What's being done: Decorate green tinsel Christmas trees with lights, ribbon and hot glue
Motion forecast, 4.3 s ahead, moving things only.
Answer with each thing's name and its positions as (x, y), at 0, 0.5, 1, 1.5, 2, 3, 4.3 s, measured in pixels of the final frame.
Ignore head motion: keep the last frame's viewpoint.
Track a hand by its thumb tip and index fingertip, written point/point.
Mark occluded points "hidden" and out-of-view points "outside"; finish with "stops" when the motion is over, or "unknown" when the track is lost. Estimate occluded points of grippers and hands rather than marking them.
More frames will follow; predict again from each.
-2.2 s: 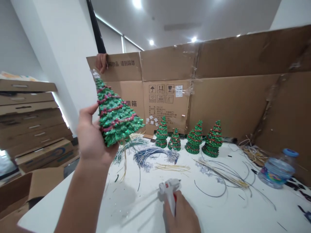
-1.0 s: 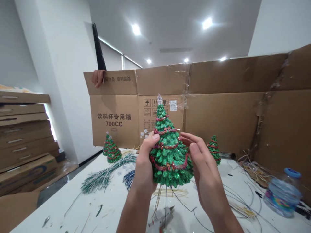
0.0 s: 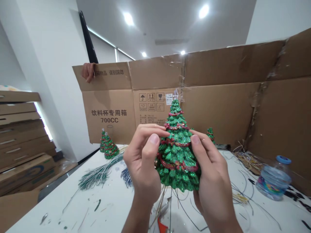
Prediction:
left hand: (155, 133)/(170, 137) (156, 135)/(173, 137) (157, 136)/(176, 137) (156, 138)/(175, 139) (157, 139)/(176, 142) (161, 145)/(174, 144) (162, 146)/(173, 147)
right hand: (192, 135)/(184, 129) (194, 135)/(186, 133) (194, 135)/(187, 133) (195, 135)/(187, 133) (194, 136)/(187, 134) (195, 140)/(188, 135) (197, 141)/(189, 135)

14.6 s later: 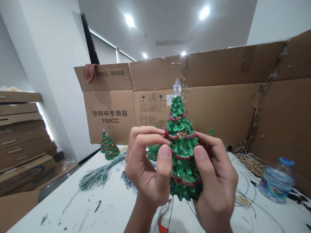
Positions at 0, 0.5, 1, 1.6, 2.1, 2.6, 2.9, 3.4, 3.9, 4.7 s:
left hand: (162, 144)/(172, 147) (162, 145)/(174, 148) (164, 146)/(175, 149) (163, 148)/(172, 146) (164, 148)/(172, 147) (164, 147)/(174, 147) (163, 145)/(174, 150) (164, 146)/(174, 152) (166, 144)/(178, 150) (167, 143)/(172, 150)
right hand: (196, 145)/(191, 136) (196, 145)/(191, 137) (196, 145)/(191, 137) (197, 144)/(191, 136) (196, 144)/(190, 138) (196, 144)/(190, 137) (195, 144)/(189, 137) (197, 146)/(191, 137) (199, 144)/(193, 137) (190, 149)/(190, 137)

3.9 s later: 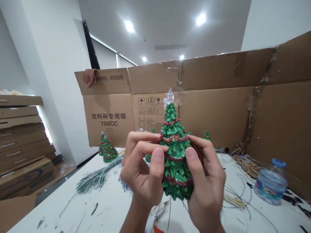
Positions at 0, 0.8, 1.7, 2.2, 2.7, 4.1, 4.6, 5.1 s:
green Christmas tree with star and red garland: (175, 154) (170, 151) (152, 166) (159, 170) (162, 154) (166, 149) (165, 148) (161, 152)
left hand: (157, 146)/(168, 152) (158, 146)/(162, 152) (137, 130)/(140, 133) (142, 131)/(146, 138) (145, 126)/(153, 134) (150, 127)/(159, 130) (154, 127)/(162, 128) (144, 125)/(153, 129)
right hand: (188, 147)/(183, 140) (180, 152)/(181, 140) (173, 149)/(167, 142) (172, 164)/(158, 146) (154, 171)/(161, 146) (197, 138)/(177, 140) (198, 138)/(176, 139) unknown

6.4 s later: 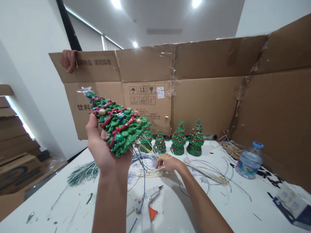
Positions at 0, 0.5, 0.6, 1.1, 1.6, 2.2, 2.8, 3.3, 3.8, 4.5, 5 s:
green Christmas tree with star and red garland: (118, 125) (117, 125) (118, 125) (120, 126) (134, 130) (147, 129) (152, 130) (152, 130) (151, 130) (154, 130) (154, 130)
yellow and white LED wire: (154, 153) (153, 154) (153, 154) (161, 137) (176, 122) (201, 115) (213, 127) (209, 163) (198, 167) (210, 150) (211, 144)
left hand: (91, 110)/(113, 110) (93, 110)/(110, 110) (92, 111)/(112, 109) (100, 111)/(114, 111) (121, 112)/(132, 114) (141, 113)/(144, 115) (146, 114)/(150, 115) (144, 113)/(148, 115) (145, 114)/(147, 116) (149, 115)/(151, 116) (148, 115)/(149, 115)
right hand: (153, 167)/(153, 163) (156, 168)/(156, 163) (157, 168)/(157, 164) (162, 143)/(162, 143) (174, 128)/(173, 132) (191, 120)/(183, 118) (181, 126)/(177, 126) (170, 143)/(165, 142) (170, 146)/(163, 145) (168, 138)/(164, 137) (168, 137)/(165, 135)

